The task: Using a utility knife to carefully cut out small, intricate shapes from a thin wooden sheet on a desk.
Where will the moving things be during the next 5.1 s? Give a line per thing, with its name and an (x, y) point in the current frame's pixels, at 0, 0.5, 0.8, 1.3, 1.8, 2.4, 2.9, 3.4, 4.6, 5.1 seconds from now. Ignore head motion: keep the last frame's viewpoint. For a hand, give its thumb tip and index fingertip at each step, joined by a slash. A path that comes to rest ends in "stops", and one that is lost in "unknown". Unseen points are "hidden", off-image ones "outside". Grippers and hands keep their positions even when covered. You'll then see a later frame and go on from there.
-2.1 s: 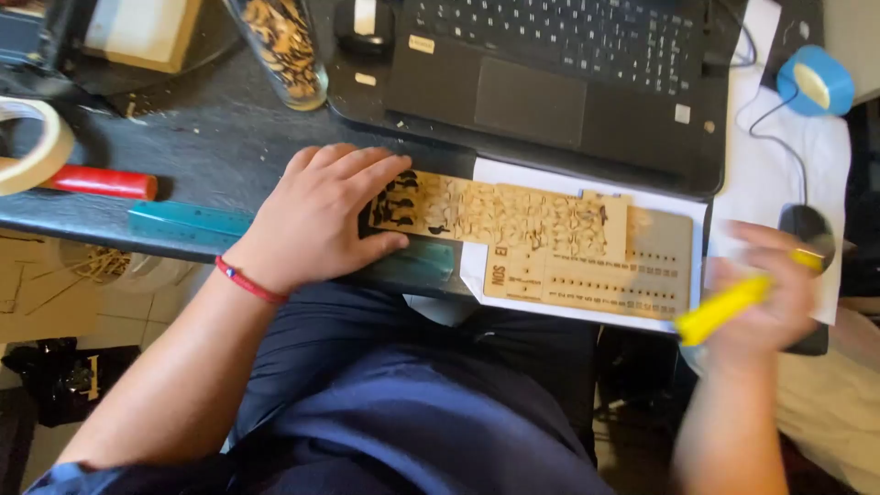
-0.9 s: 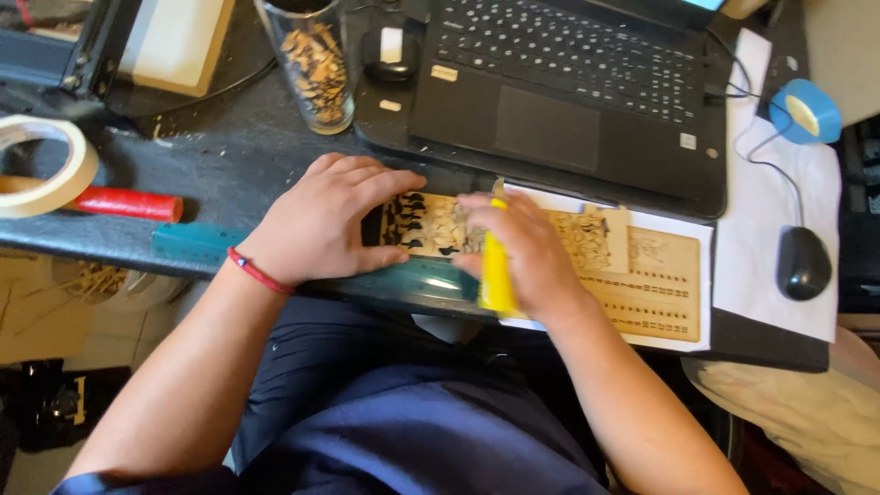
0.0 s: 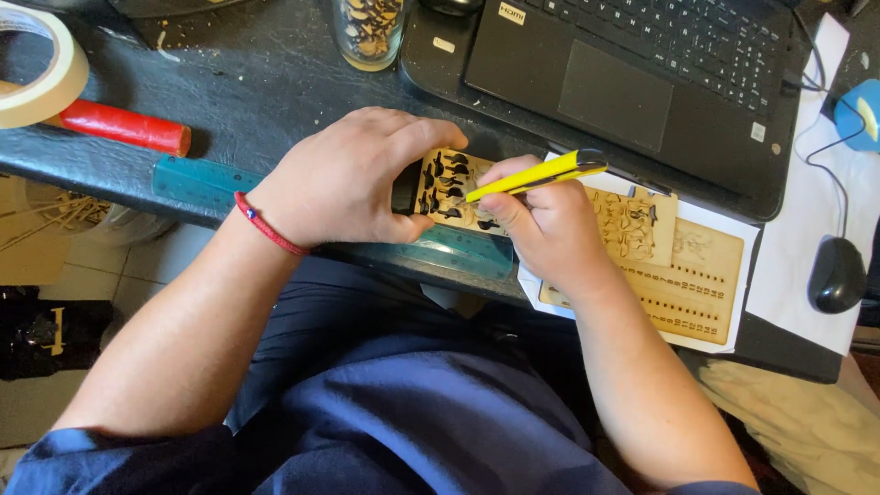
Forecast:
yellow utility knife: (536, 176) (530, 193) (556, 189) (564, 187) (559, 189) (557, 190) (585, 193) (555, 223) (554, 218) (568, 219)
left hand: (427, 220)/(459, 140) (427, 221)/(451, 142) (425, 221)/(451, 142) (425, 220)/(450, 146) (424, 221)/(449, 147) (421, 221)/(449, 147) (422, 220)/(449, 147) (421, 220)/(448, 149) (422, 223)/(439, 152) (424, 223)/(440, 153)
right hand: (484, 195)/(480, 188) (474, 204)/(474, 190) (498, 191)/(497, 186) (513, 189)/(512, 177) (509, 191)/(505, 179) (507, 194)/(503, 182) (530, 190)/(529, 179) (501, 216)/(500, 205) (502, 208)/(498, 199) (514, 211)/(513, 203)

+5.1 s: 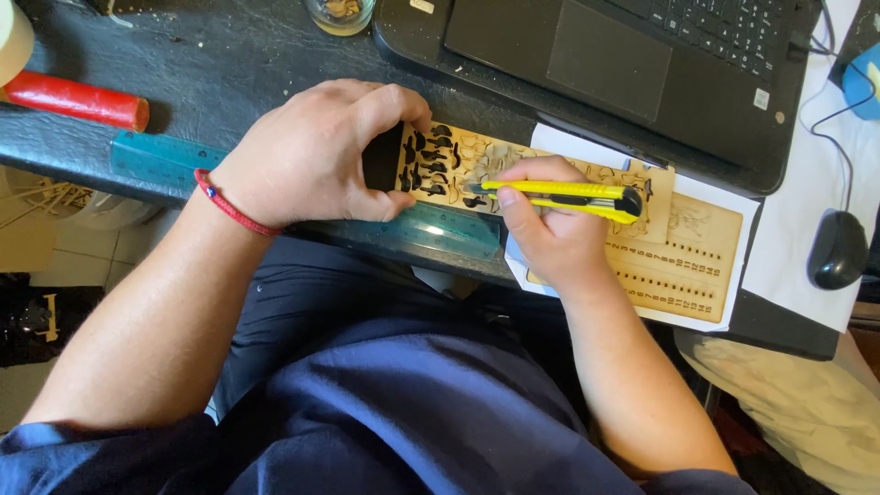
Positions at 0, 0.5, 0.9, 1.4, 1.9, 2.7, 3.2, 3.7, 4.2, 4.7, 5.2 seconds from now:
yellow utility knife: (560, 194) (587, 192) (572, 185) (576, 185) (565, 194) (554, 235) (553, 236) (552, 235) (590, 203) (571, 213) (563, 228)
thin wooden strip with intricate cutouts: (535, 184) (536, 184) (536, 183) (536, 183) (535, 184) (536, 182) (536, 181) (537, 180) (535, 174) (530, 162) (528, 153)
left hand: (408, 201)/(422, 125) (408, 199)/(423, 127) (402, 197)/(423, 126) (404, 195)/(421, 124) (403, 196)/(421, 125) (402, 196)/(421, 127) (404, 198)/(421, 126) (407, 196)/(420, 130) (420, 199)/(418, 130) (419, 194)/(420, 130) (426, 187)/(415, 132)
right hand: (502, 186)/(502, 179) (537, 178)/(531, 173) (514, 178)/(512, 173) (521, 176)/(520, 170) (507, 187)/(505, 177) (497, 205)/(496, 208) (491, 209)/(493, 210) (490, 206)/(493, 211) (527, 192)/(531, 180) (514, 204)/(520, 201) (504, 210)/(512, 204)

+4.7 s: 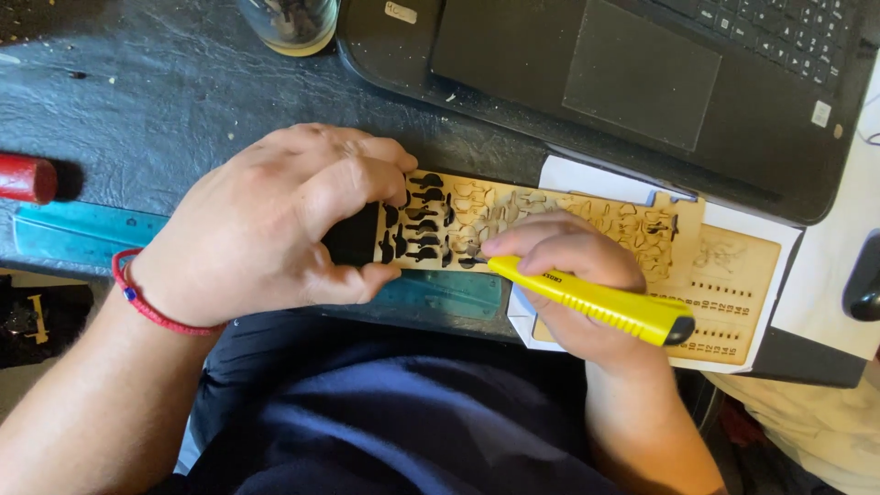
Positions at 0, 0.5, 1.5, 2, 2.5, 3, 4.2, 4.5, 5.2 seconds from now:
yellow utility knife: (586, 296) (575, 309) (595, 274) (581, 265) (586, 255) (579, 256) (604, 253) (610, 254) (612, 255)
right hand: (515, 277)/(523, 274) (503, 278)/(513, 273) (519, 260)/(532, 243) (503, 252)/(509, 236) (508, 246)/(517, 232) (500, 249)/(512, 233) (520, 246)/(535, 232) (525, 245)/(541, 231) (527, 245)/(544, 231)

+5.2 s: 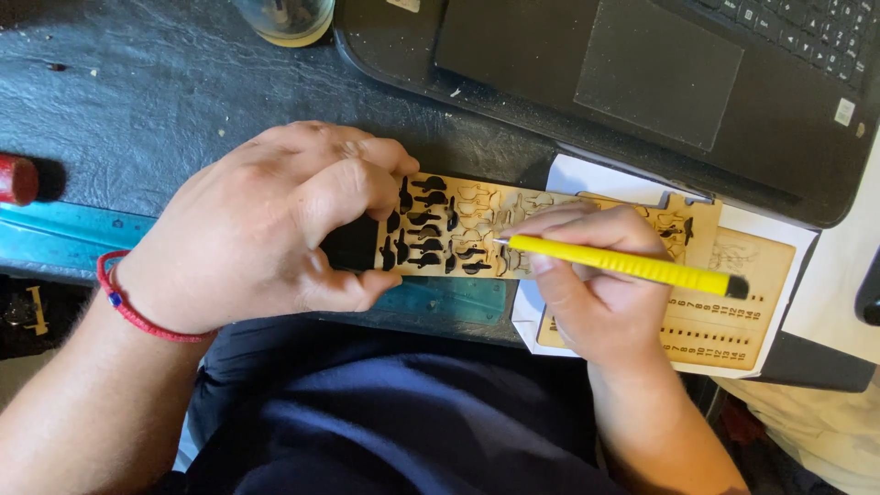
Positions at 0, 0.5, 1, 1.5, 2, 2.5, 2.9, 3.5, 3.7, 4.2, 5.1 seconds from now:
yellow utility knife: (623, 265) (585, 269) (611, 260) (589, 266) (586, 265) (589, 265) (590, 269) (584, 278) (578, 294) (580, 281) (640, 254)
left hand: (404, 268)/(384, 206) (399, 268)/(385, 206) (405, 270)/(375, 211) (396, 273)/(373, 213) (398, 272)/(375, 207) (397, 273)/(374, 208) (399, 272)/(374, 208) (399, 270)/(374, 208) (399, 273)/(373, 210) (400, 272)/(374, 209) (398, 282)/(433, 178)
right hand: (533, 252)/(552, 238) (500, 254)/(514, 242) (524, 251)/(539, 235) (504, 252)/(520, 241) (501, 251)/(516, 240) (501, 251)/(517, 239) (502, 252)/(518, 243) (496, 255)/(510, 248) (495, 273)/(513, 263) (494, 263)/(510, 253) (572, 231)/(572, 202)

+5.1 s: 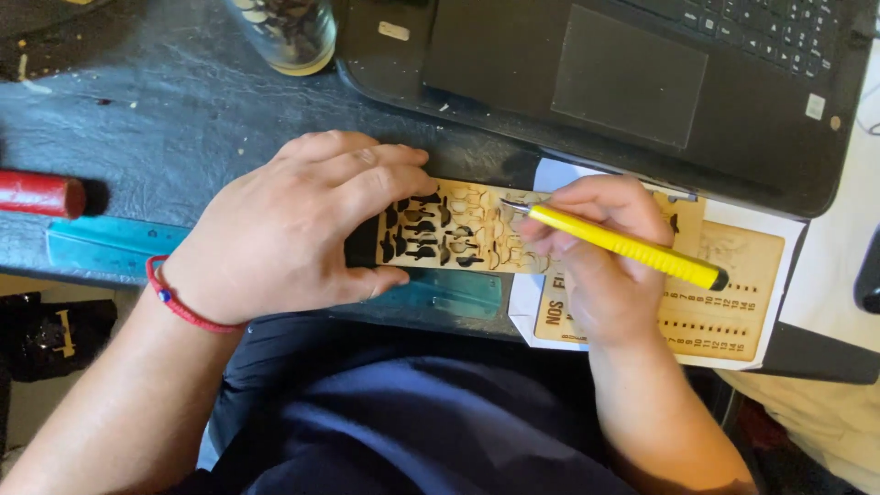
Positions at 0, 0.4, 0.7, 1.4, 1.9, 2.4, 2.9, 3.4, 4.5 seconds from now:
yellow utility knife: (619, 243) (598, 239) (582, 243) (580, 249) (570, 252) (586, 237) (589, 230) (581, 240) (574, 226)
left hand: (400, 281)/(427, 183) (408, 277)/(426, 180) (405, 278)/(423, 182) (408, 280)/(413, 189) (402, 276)/(393, 205) stops
right hand: (555, 225)/(556, 200) (546, 230)/(537, 207) (524, 236)/(522, 216) (518, 240)/(521, 218) (505, 245)/(506, 218) (529, 230)/(527, 211) (531, 219)/(531, 203) (525, 231)/(521, 210) (515, 217)/(520, 193)

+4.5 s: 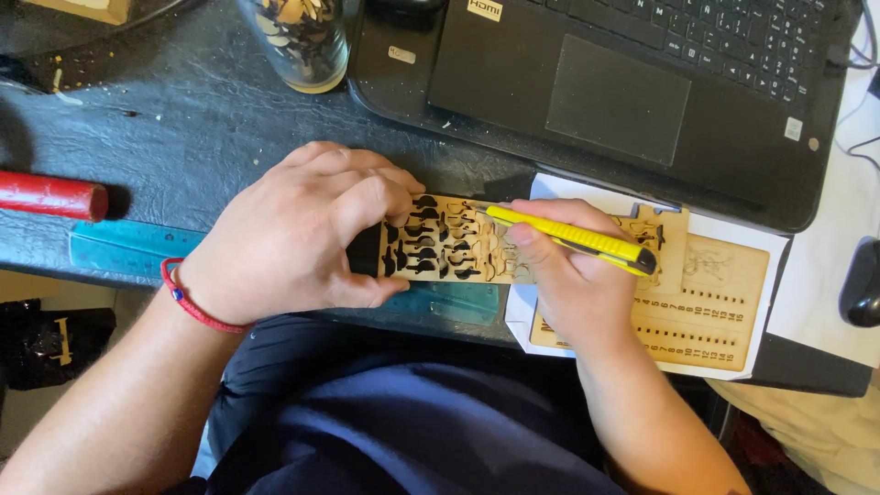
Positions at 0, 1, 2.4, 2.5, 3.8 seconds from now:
yellow utility knife: (568, 237) (651, 228) (579, 249) (584, 251) (588, 261)
right hand: (513, 227)/(517, 205) (602, 210)/(585, 197) (523, 242)/(516, 229) (526, 244)/(521, 229) (525, 256)/(520, 244)

